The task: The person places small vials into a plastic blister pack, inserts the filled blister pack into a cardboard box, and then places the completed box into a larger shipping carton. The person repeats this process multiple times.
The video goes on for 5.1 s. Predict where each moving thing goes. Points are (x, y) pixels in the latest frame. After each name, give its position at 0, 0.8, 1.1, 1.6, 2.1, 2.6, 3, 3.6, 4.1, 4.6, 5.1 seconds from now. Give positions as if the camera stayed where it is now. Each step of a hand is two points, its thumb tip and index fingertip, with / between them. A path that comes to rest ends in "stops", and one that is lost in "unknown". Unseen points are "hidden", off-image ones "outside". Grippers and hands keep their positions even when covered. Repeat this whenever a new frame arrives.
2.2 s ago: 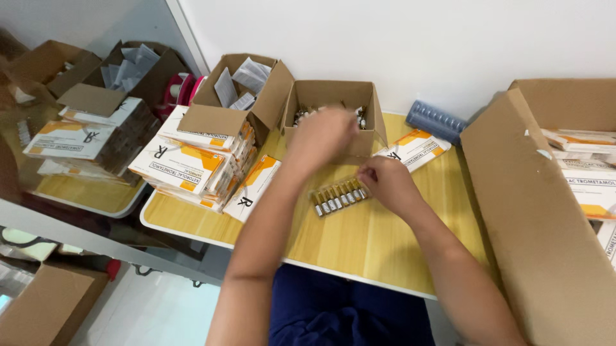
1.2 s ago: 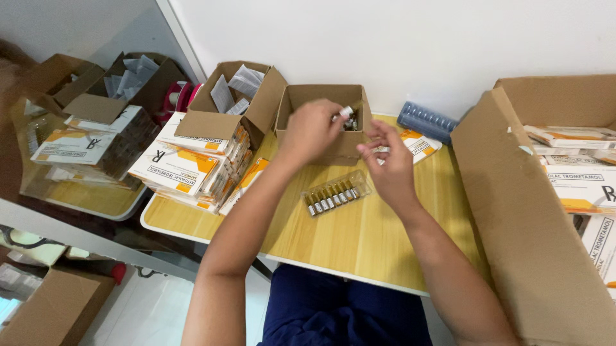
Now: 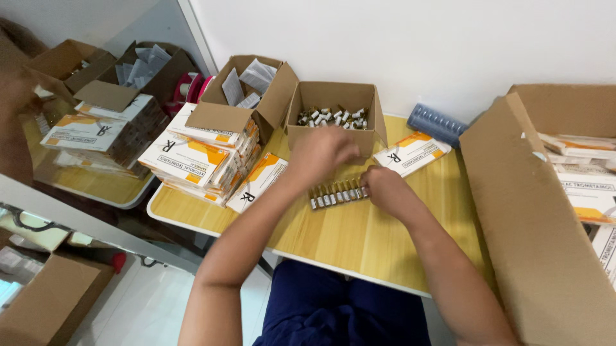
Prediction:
clear blister tray with vials: (341, 193) (343, 193) (346, 191) (347, 189) (348, 190) (349, 191) (338, 192) (360, 193) (363, 195) (368, 195) (368, 195)
small amber vial: hidden hidden (372, 145) (370, 187) (371, 190) (372, 191) hidden hidden hidden (397, 205) (397, 205)
white and orange medicine box: (257, 183) (257, 183) (257, 183) (257, 183) (257, 183) (257, 183) (264, 185) (301, 224) (272, 182) (282, 184) (282, 184)
left hand: (354, 152)/(344, 146) (338, 109)/(333, 104) (373, 150)/(368, 143) (358, 206)/(352, 177) (357, 206)/(352, 178) (358, 206)/(353, 178) (295, 197)/(278, 166) (323, 213)/(305, 171) (293, 179)/(297, 157) (333, 137)/(328, 128) (246, 73)/(247, 71)
right hand: (369, 190)/(364, 187) (364, 172)/(366, 162) (381, 142)/(383, 128) (363, 176)/(363, 172) (375, 188)/(371, 183) (373, 190)/(372, 182) (354, 198)/(351, 176) (372, 212)/(375, 189) (380, 216)/(372, 183) (397, 177)/(403, 163) (384, 182)/(388, 166)

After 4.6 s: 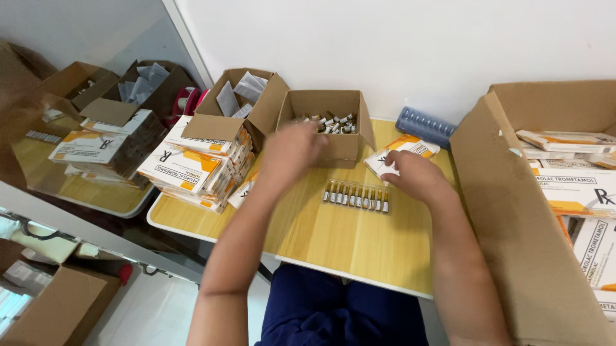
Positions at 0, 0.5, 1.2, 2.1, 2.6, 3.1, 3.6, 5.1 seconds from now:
clear blister tray with vials: (357, 197) (357, 197) (357, 197) (361, 191) (332, 205) (339, 215) (341, 222) (341, 226)
folded paper leaflet: hidden hidden (251, 82) (308, 198) (311, 222) (318, 217) (325, 227) (326, 224)
left hand: (320, 142)/(316, 134) (239, 87)/(240, 85) (237, 79)/(239, 76) (285, 198)/(291, 188) (289, 202)/(298, 186) (308, 238)/(303, 196) (325, 257)/(322, 202) (327, 241)/(327, 200)
right hand: (385, 178)/(391, 165) (373, 184)/(376, 168) (368, 189)/(370, 172) (376, 208)/(363, 176) (348, 224)/(333, 192) (350, 235)/(329, 199) (346, 239)/(325, 203) (330, 216)/(328, 206)

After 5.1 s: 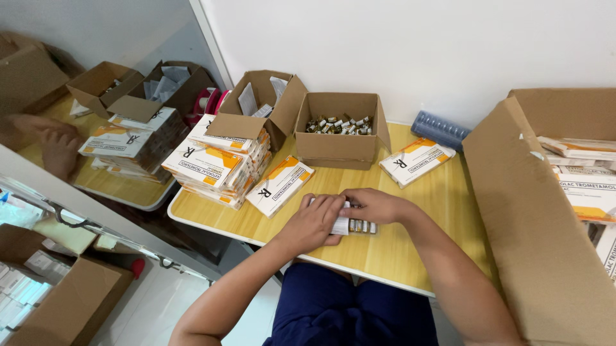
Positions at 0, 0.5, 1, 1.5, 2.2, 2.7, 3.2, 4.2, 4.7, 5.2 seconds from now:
clear blister tray with vials: (353, 224) (359, 221) (418, 216) (440, 216) (437, 205) (423, 199) (423, 200) (408, 201) (397, 218) (374, 199)
white and orange medicine box: (417, 161) (417, 161) (417, 161) (424, 168) (339, 200) (336, 197) (334, 199) (323, 201) (323, 206) (333, 202)
folded paper leaflet: (338, 221) (344, 219) (390, 212) (408, 215) (408, 193) (396, 188) (398, 186) (380, 190) (371, 211) hidden
left hand: (338, 238)/(340, 198) (343, 234)/(352, 196) (388, 167)/(383, 156) (405, 192)/(406, 161) (351, 232)/(363, 191) (362, 222)/(370, 214) (360, 221)/(369, 213) (345, 225)/(362, 221) (344, 231)/(367, 223) (360, 220)/(367, 178)
right hand: (343, 213)/(340, 204) (350, 207)/(348, 206) (402, 208)/(408, 201) (423, 208)/(426, 204) (423, 187)/(428, 185) (410, 181)/(416, 179) (412, 180)/(419, 179) (394, 184)/(399, 180) (380, 206)/(382, 201) (384, 189)/(387, 186)

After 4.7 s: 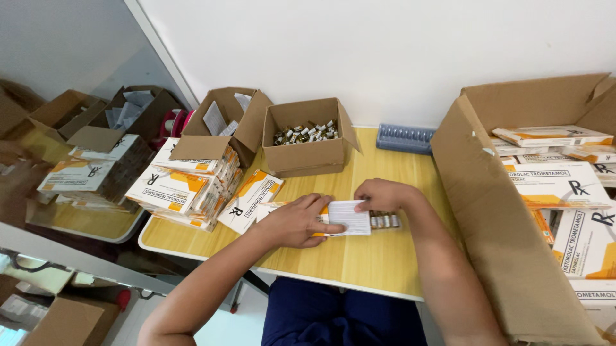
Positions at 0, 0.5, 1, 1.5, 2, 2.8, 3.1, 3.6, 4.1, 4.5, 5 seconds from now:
clear blister tray with vials: (375, 221) (351, 204) hidden hidden hidden hidden hidden hidden hidden hidden hidden
white and orange medicine box: (298, 219) (308, 214) (346, 155) (352, 162) (348, 161) (347, 166) (346, 167) (344, 166) (344, 167) (347, 171) (348, 164)
left hand: (323, 241)/(344, 230) (337, 228)/(340, 186) (366, 171)/(325, 129) (373, 177)/(337, 143) (371, 172)/(335, 136) (373, 173)/(327, 143) (374, 176)/(329, 144) (370, 170)/(329, 143) (370, 171)/(323, 142) (372, 174)/(328, 143) (372, 175)/(340, 146)
right hand: (357, 211)/(359, 206) (359, 194)/(362, 191) (359, 161)/(357, 145) (369, 153)/(369, 144) (363, 159)/(364, 154) (348, 157)/(354, 151) (349, 156)/(354, 152) (347, 159)/(352, 155) (347, 164)/(350, 157) (353, 158)/(357, 159) (359, 166)/(363, 159)

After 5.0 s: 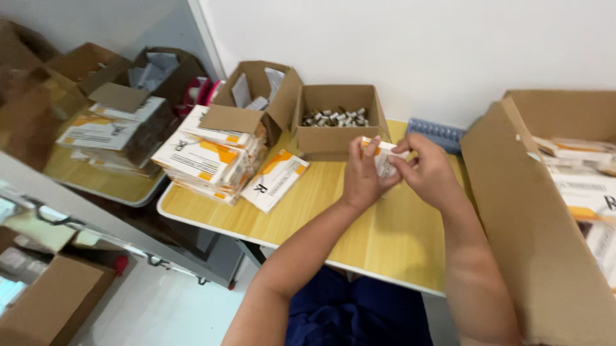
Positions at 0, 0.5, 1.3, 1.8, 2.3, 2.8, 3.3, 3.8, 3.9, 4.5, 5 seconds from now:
white and orange medicine box: (383, 157) (296, 149) (200, 157) (193, 158) stops
white and orange medicine box: hidden hidden hidden hidden hidden (590, 182) (410, 136) (357, 206) (367, 219) (402, 229) (402, 229)
bluish stack of plastic trays: (435, 135) (435, 135) (435, 135) (435, 135) (435, 135) (435, 135) (432, 137) (429, 140) (432, 141) (428, 149) (421, 159)
left hand: (403, 171)/(377, 138) (313, 172)/(315, 112) (199, 178)/(228, 140) (243, 192)/(267, 136) (479, 244)/(518, 207) (449, 236)/(475, 194) (381, 132)/(391, 125) (323, 191)/(326, 187) (334, 201)/(338, 198) (404, 193)/(392, 168) (410, 174)/(388, 136)
right hand: (395, 160)/(399, 154) (384, 153)/(387, 136) (366, 171)/(370, 159) (366, 172)/(370, 162) (539, 14)/(546, 6) outside/(609, 160) (441, 167)/(416, 108) (422, 144)/(422, 138) (425, 149)/(424, 145) (411, 160)/(417, 157) (410, 162)/(413, 161)

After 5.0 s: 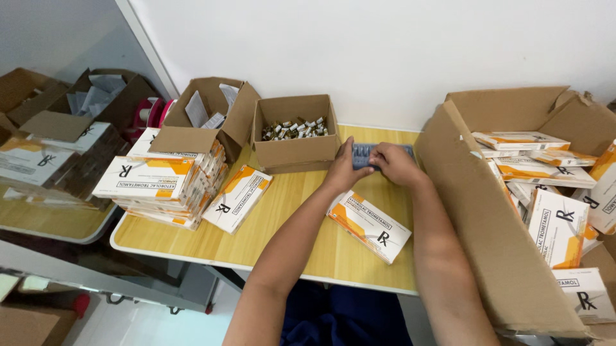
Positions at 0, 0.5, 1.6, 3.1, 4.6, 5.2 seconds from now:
bluish stack of plastic trays: (381, 156) (381, 158) (377, 135) stops
empty clear blister tray: hidden (412, 123) (335, 177) (327, 200) (344, 211) (334, 205)
left hand: (373, 171)/(349, 136) (375, 168)/(345, 132) (326, 197)/(321, 177) (281, 120)/(284, 121) (311, 192)/(307, 193) (305, 197)/(299, 196)
right hand: (371, 159)/(374, 158) (430, 115)/(426, 118) (357, 154)/(350, 155) (302, 113)/(305, 114) (320, 205)/(315, 201) (317, 210)/(314, 206)

